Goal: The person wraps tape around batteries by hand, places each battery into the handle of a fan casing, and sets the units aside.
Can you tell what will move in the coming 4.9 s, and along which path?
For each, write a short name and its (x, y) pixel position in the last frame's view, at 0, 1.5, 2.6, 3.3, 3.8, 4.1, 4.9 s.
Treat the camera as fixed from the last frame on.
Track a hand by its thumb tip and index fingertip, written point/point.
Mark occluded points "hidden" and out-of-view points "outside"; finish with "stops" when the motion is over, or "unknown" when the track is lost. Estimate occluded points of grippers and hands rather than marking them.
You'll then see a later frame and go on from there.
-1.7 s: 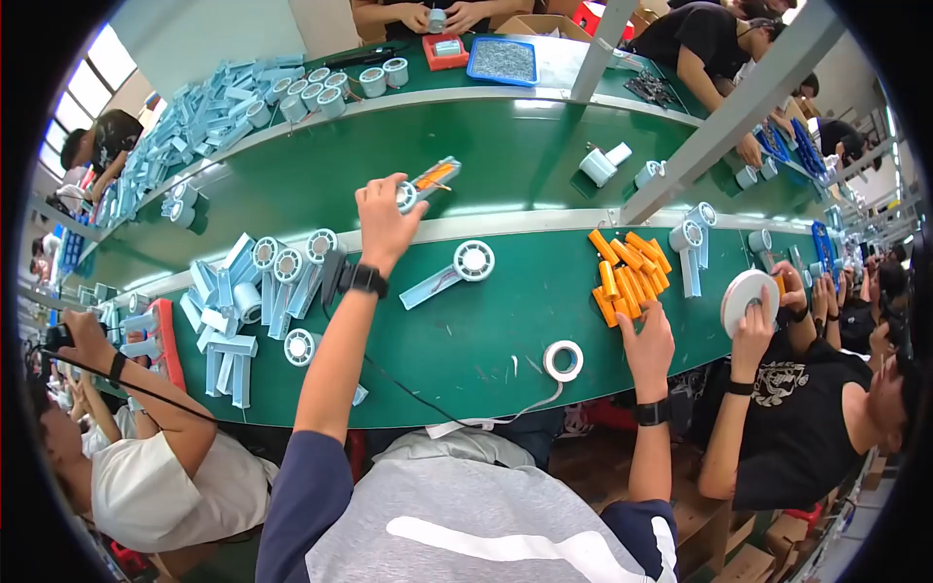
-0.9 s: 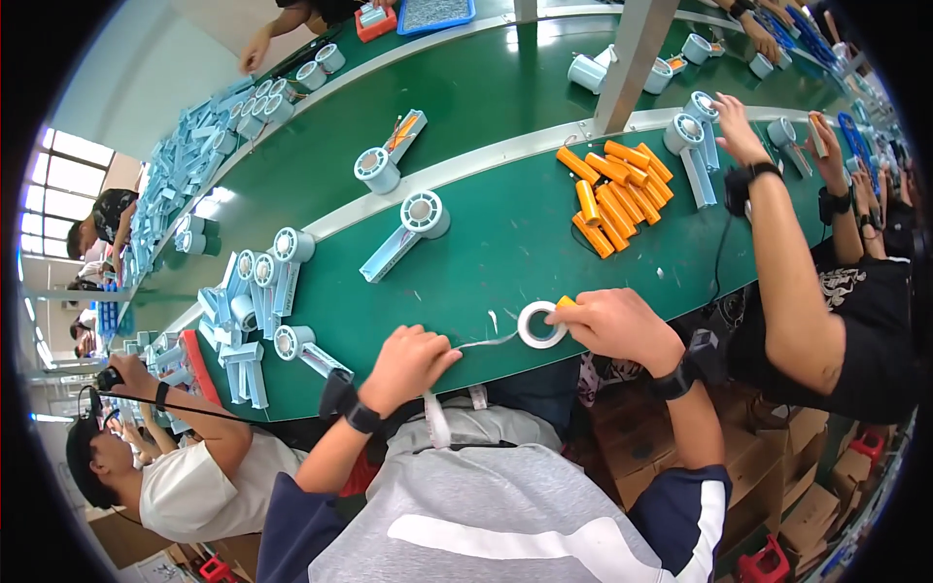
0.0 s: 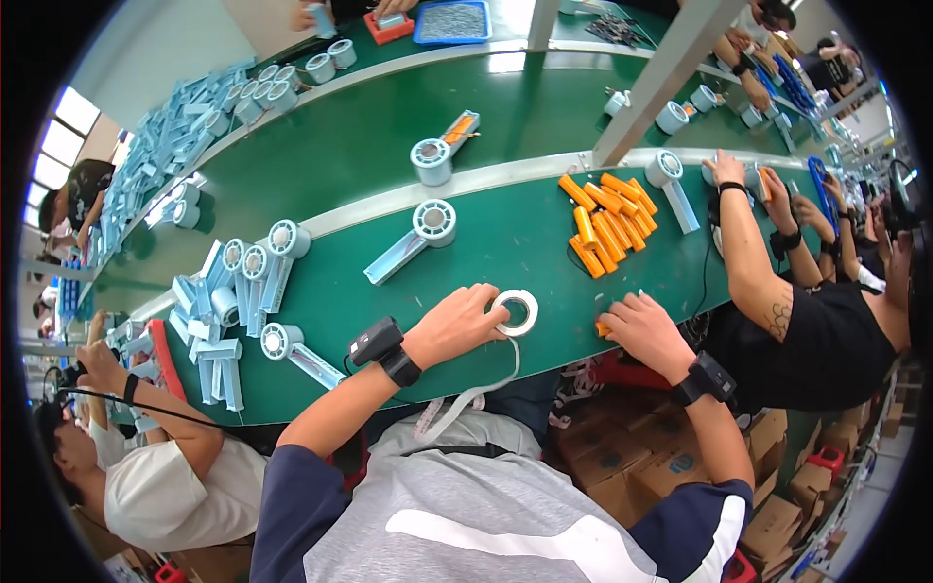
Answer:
light blue fan casing: (415, 238) (415, 238) (438, 242) (461, 247) (461, 241) (472, 251) (460, 246)
white tape roll: (513, 312) (490, 322) (517, 300) stops
orange battery: (604, 328) (525, 307) (609, 315) (542, 282) (523, 243) (580, 230) (543, 252)
left hand: (494, 338)/(497, 320) (483, 354)/(484, 340) (440, 282)/(429, 257) (454, 260)/(448, 251) (467, 256)/(457, 249) (473, 259)/(467, 254) (475, 244)/(469, 230)
right hand: (614, 332)/(612, 323) (522, 310)/(519, 312) (622, 312)/(621, 289) (548, 274)/(587, 230) (532, 248)/(537, 221) (578, 234)/(593, 209) (492, 267)/(474, 246)

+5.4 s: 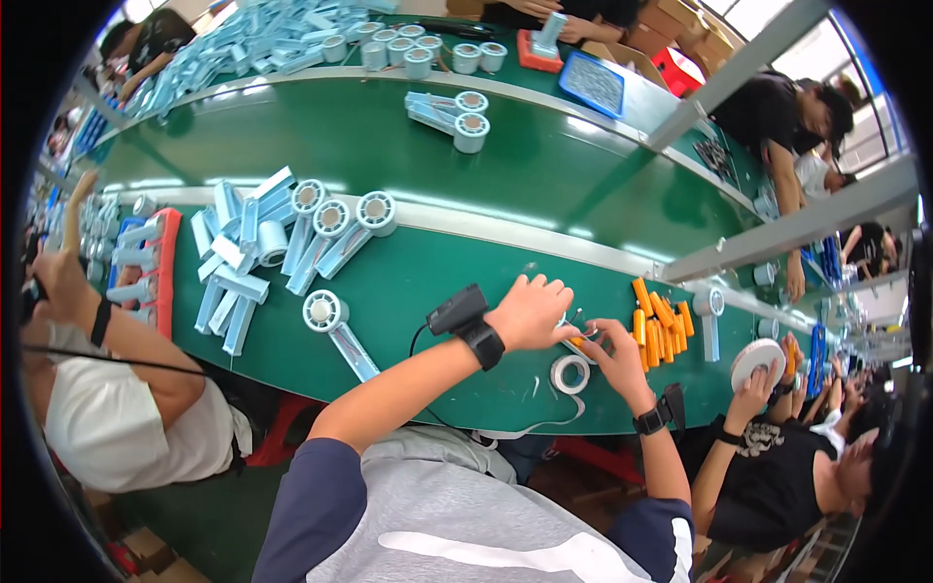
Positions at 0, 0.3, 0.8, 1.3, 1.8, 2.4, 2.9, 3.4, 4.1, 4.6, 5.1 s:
light blue fan casing: (570, 331) (578, 348) (547, 178) (661, 233) stops
light blue fan casing: (455, 127) (455, 127) (455, 127) (510, 147) (443, 264) (452, 265) (452, 265) (452, 265) (452, 265) (458, 273) (466, 296)
light blue fan casing: (456, 105) (456, 105) (456, 105) (503, 121) (418, 238) (424, 242) (424, 242) (424, 242) (424, 242) (427, 247) (448, 241)
white tape roll: (570, 375) (570, 375) (570, 375) (570, 375) (570, 375) (575, 382) (572, 374) (526, 364) (544, 359) (569, 340) (569, 340)
orange battery: (583, 344) (589, 353) (576, 164) (672, 219) stops
orange battery: hidden hidden hidden hidden (650, 345) (582, 360) (617, 401) (598, 367) (727, 337) (609, 407) (593, 421)
left hand: (568, 337)/(563, 307) (568, 341)/(556, 329) (513, 166)/(496, 169) (504, 162)/(494, 129) (432, 273)/(416, 237) (499, 392)/(477, 395) (540, 383)/(557, 374) (499, 389)/(513, 373) (530, 393)/(537, 372) (448, 321)/(438, 292) (445, 321)/(462, 304)
right hand: (580, 346)/(582, 332) (579, 355)/(581, 345) (657, 349)/(661, 343) (628, 374)/(653, 357) (642, 351)/(656, 340) (578, 362)/(594, 346) (614, 403)/(627, 394) (590, 372)/(596, 356) (741, 336)/(733, 335) (631, 400)/(630, 393) (502, 281)/(504, 276)

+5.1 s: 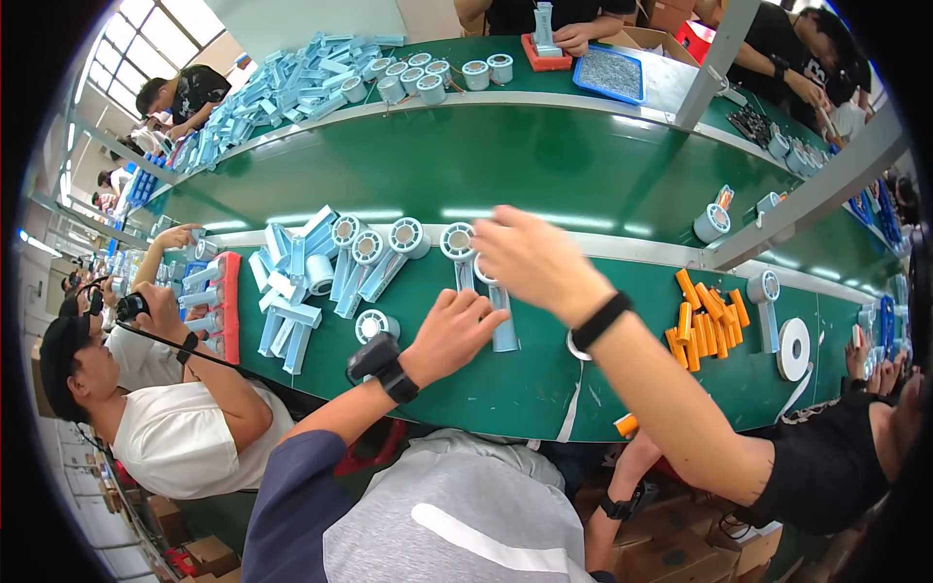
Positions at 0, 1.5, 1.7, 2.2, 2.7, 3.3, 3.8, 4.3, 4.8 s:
light blue fan casing: (499, 303) hidden (555, 318) (536, 329) (532, 328) (526, 318) (539, 339) (544, 215) (540, 220)
white tape roll: (580, 344) (580, 344) (580, 344) (580, 344) (580, 344) (580, 344) (580, 344) (580, 344) (628, 288)
orange battery: (628, 424) (582, 446) (673, 514) outside (642, 400) (599, 374) (563, 351) (565, 210) (569, 220)
orange battery: hidden hidden hidden hidden hidden hidden hidden (682, 312) (671, 347)
left hand: (480, 329)/(495, 311) (520, 306)/(521, 294) (517, 318)/(512, 311) (529, 339)/(522, 325) (530, 321)/(524, 311) (536, 324)/(536, 294) (517, 355)/(534, 311) (539, 230)/(517, 194) (601, 288)/(608, 281)
right hand: (526, 286)/(529, 281) (501, 273)/(474, 270) (687, 489)/(692, 479) outside/(712, 582) (656, 414)/(669, 403) (554, 347)/(547, 329) (563, 371)/(562, 347) (672, 314)/(687, 300) (612, 357)/(615, 358)

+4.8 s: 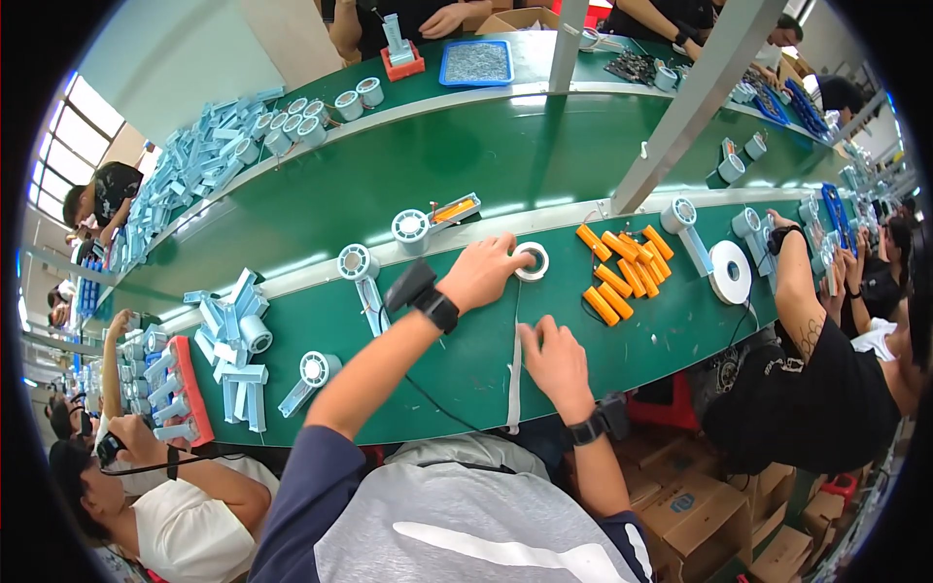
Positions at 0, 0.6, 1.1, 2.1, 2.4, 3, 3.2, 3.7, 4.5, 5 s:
light blue fan casing: (363, 281) (363, 281) (363, 281) (363, 281) (363, 281) (363, 281) (363, 281) (363, 281) (423, 321) (439, 333)
white tape roll: (529, 261) (501, 259) (474, 308) (499, 365) (501, 370) (486, 396) (506, 355) (530, 324) stops
orange battery: (600, 304) (595, 352) (605, 356) (546, 350) (524, 351) (512, 389) (539, 351) (663, 297) (544, 376) (513, 324)
left hand: (513, 269)/(518, 261) (495, 290)/(494, 273) (469, 335)/(472, 321) (482, 385)/(487, 371) (483, 385)/(475, 372) (471, 418)/(458, 395) (501, 395)/(482, 378) (513, 334)/(511, 313) (423, 334)/(423, 323) (446, 342)/(435, 338)
right hand: (540, 331)/(545, 330) (587, 349)/(591, 332) (617, 363)/(616, 348) (532, 339)/(527, 326) (508, 339)/(507, 331) (502, 358)/(505, 362) (533, 322)/(531, 328) (679, 282)/(673, 272) (569, 359)/(559, 340) (529, 321)/(528, 301)

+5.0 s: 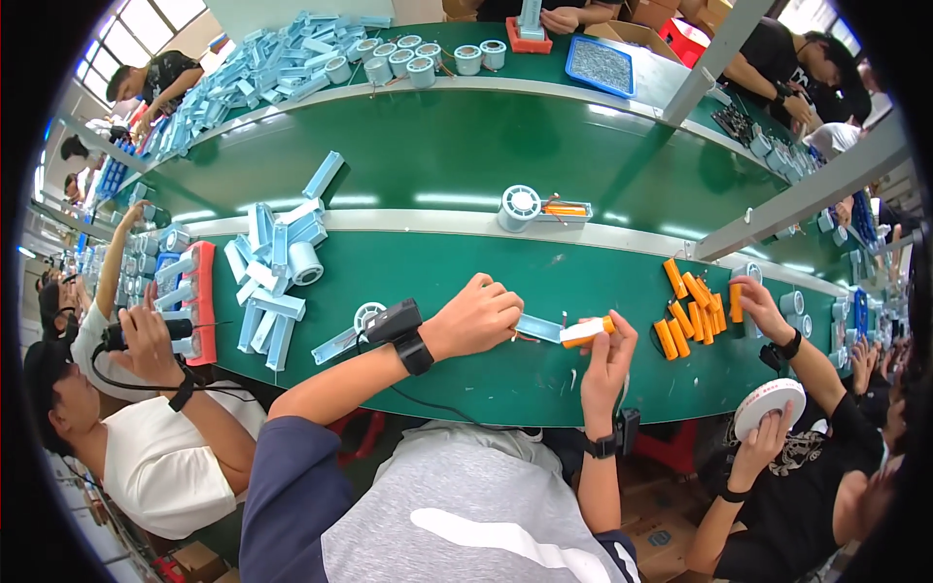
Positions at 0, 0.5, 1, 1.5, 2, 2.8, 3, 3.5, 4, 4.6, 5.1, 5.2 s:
orange battery: (588, 332) (550, 334) (545, 333) (542, 338) (571, 344) (567, 356) (568, 357) (562, 368) (627, 363) (588, 404) (624, 438) (640, 433)
left hand: (515, 331)/(507, 324) (523, 318)/(517, 314) (531, 339)/(531, 324) (518, 340)/(529, 324) (519, 344)/(531, 317) (528, 352)/(526, 330) (526, 352)/(527, 330) (522, 342)/(525, 325) (512, 344)/(523, 326) (575, 399)/(576, 399) (601, 388)/(601, 405) (618, 397)/(614, 415)
right hand: (604, 334)/(607, 315) (544, 336)/(535, 321) (575, 344)/(580, 336) (548, 338)/(558, 341) (568, 351)/(576, 336) (558, 336)/(572, 343) (566, 336)/(575, 346) (562, 348)/(572, 353) (613, 383)/(630, 361) (588, 423)/(599, 390) (632, 471)/(635, 428) (658, 458)/(660, 419)

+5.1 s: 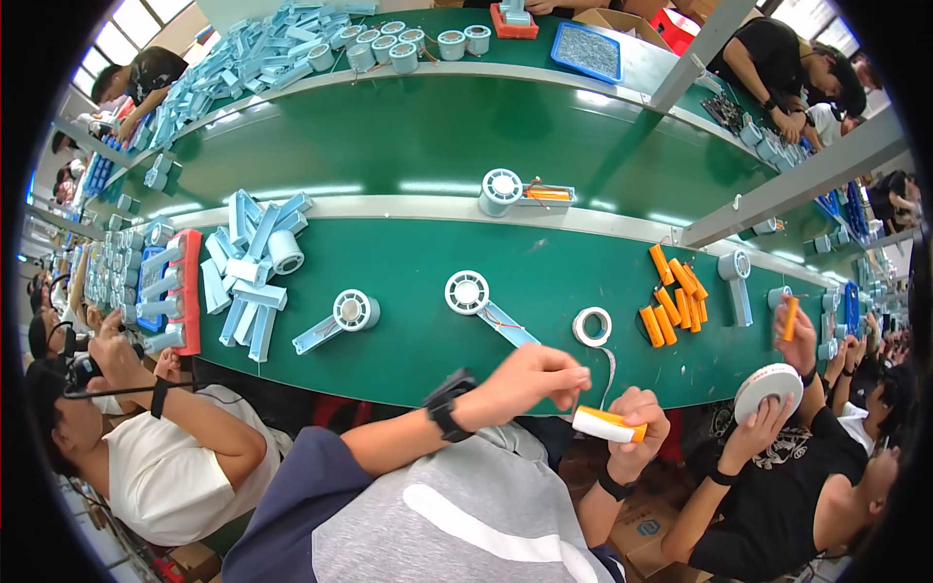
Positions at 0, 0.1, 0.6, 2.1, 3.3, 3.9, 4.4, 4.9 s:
light blue fan casing: (483, 306) (483, 306) (483, 306) (483, 306) (483, 306) (483, 306) (483, 306) (502, 309)
orange battery: (609, 426) (627, 421) (638, 371) (574, 343) (526, 344) (543, 336) (551, 348) (692, 373)
left hand: (585, 374)/(586, 392) (603, 384)/(600, 403) (543, 378)/(547, 356) (510, 359)/(534, 311) (522, 361)/(537, 320) (537, 339)/(537, 305) (541, 357)/(541, 313) (502, 340)/(495, 282)
right hand: (618, 460)/(621, 416) (644, 446)/(647, 407) (660, 381)/(650, 360) (583, 350)/(576, 346) (578, 353)/(576, 338) (529, 352)/(565, 324) (549, 350)/(576, 331) (698, 379)/(707, 367)

